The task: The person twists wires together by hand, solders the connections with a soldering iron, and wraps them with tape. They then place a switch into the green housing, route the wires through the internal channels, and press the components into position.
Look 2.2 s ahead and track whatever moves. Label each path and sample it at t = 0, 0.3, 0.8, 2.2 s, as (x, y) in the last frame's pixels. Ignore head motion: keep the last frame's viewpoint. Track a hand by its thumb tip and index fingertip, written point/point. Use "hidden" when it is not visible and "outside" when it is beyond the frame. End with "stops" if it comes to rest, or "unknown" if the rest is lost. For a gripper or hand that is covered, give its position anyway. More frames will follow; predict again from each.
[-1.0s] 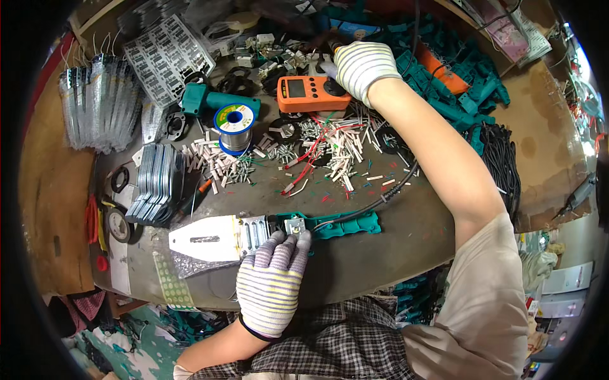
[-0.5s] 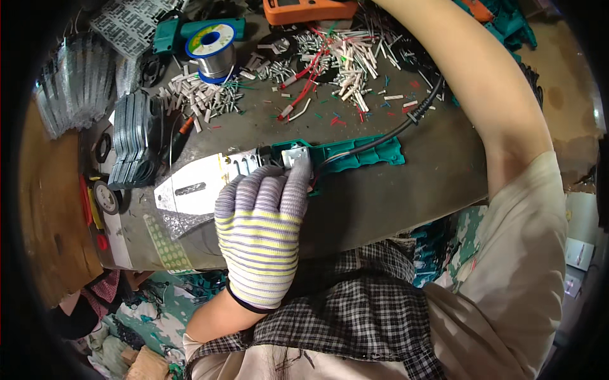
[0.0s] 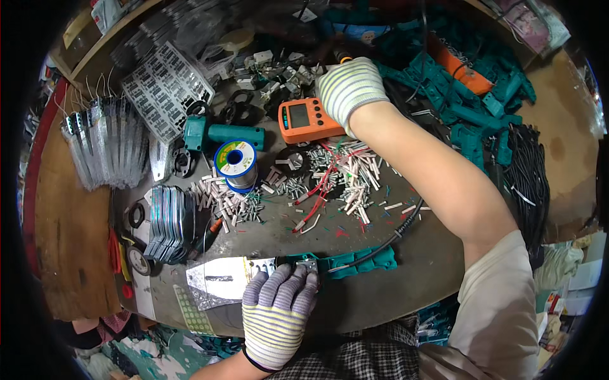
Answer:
black power cord: (403, 228) (403, 228) (403, 228) (408, 264)
green tool housing with metal blade: (288, 268) (292, 264) (289, 263) (313, 267)
left hand: (310, 302)/(313, 279) (315, 300)/(316, 278) (317, 298)/(316, 275) (331, 296)/(346, 265)
right hand: (339, 96)/(340, 93) (342, 96)/(341, 91) (340, 90)/(342, 89) (407, 272)/(403, 258)

